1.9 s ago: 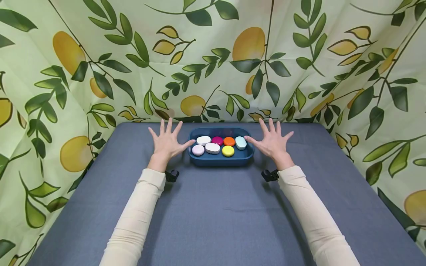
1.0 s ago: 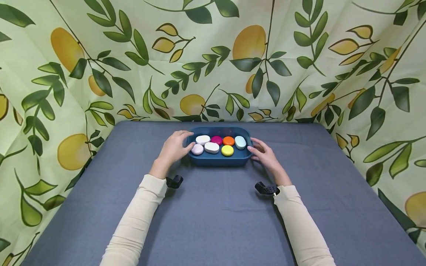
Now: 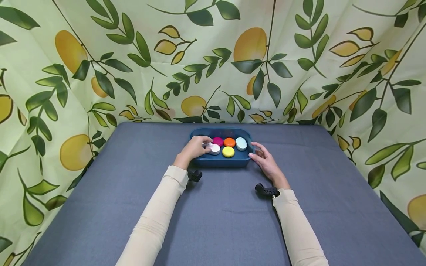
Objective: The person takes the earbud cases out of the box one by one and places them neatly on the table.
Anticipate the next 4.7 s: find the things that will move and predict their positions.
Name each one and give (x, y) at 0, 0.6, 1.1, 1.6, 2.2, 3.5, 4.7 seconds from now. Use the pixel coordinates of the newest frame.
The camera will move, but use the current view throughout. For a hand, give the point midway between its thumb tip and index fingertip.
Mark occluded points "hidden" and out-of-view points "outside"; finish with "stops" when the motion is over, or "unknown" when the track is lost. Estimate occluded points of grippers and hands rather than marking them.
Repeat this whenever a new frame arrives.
pale pink oval earbud case: (214, 149) (213, 149) (211, 144) (205, 159) (202, 175) stops
left hand: (214, 146) (214, 149) (211, 145) (205, 160) (201, 176) (201, 152) (208, 139)

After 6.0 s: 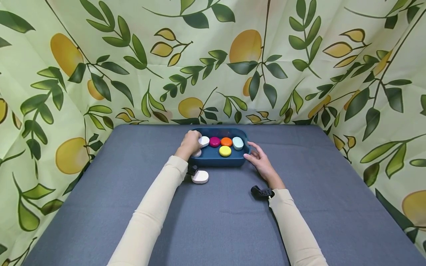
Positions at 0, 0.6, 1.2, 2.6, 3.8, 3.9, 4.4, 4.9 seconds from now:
white oval earbud case: (203, 141) (206, 141) (212, 153) (222, 177) (219, 177) stops
left hand: (203, 142) (207, 141) (212, 154) (222, 179) (219, 177) (220, 177) (216, 164) (206, 150)

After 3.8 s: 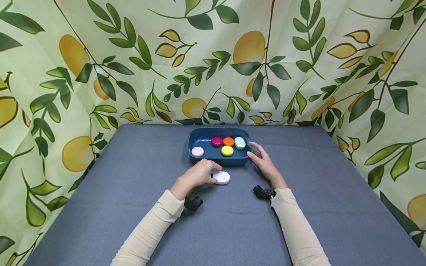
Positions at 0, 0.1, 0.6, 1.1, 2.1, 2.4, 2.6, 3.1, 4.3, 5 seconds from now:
pale pink round earbud case: (197, 151) (197, 151) (197, 151) (197, 151) (201, 151) (205, 151) (212, 152) (213, 153) (218, 148) (227, 161)
left hand: (222, 177) (222, 177) (218, 164) (208, 150) (203, 148) (207, 150) (215, 151) (215, 153) (221, 148) (230, 161)

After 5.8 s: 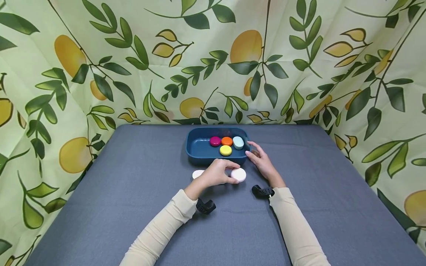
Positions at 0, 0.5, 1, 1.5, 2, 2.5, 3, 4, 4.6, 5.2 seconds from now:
left hand: (242, 176) (243, 179) (241, 181) (241, 181) (240, 165) (234, 151) (232, 146) (230, 149) (229, 145) (229, 151)

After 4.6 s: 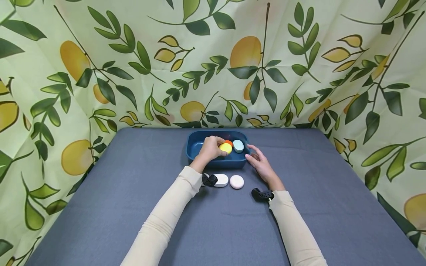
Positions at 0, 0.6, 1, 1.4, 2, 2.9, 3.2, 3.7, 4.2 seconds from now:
yellow round earbud case: (226, 149) (225, 154) (222, 163) (216, 175) (205, 192) (200, 195) stops
left hand: (229, 148) (229, 154) (225, 164) (218, 176) (207, 194) (202, 198) (200, 196) (202, 180) (209, 157)

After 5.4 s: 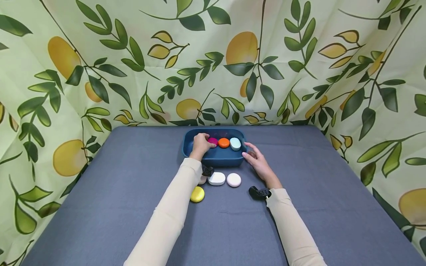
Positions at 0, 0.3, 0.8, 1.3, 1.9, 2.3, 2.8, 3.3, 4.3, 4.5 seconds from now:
magenta round earbud case: (212, 142) (212, 142) (213, 142) (214, 141) (216, 143) (218, 149) (217, 167) (217, 183) (216, 194) (216, 194)
left hand: (214, 141) (214, 141) (214, 143) (216, 141) (218, 143) (219, 149) (219, 167) (219, 186) (219, 196) (218, 196)

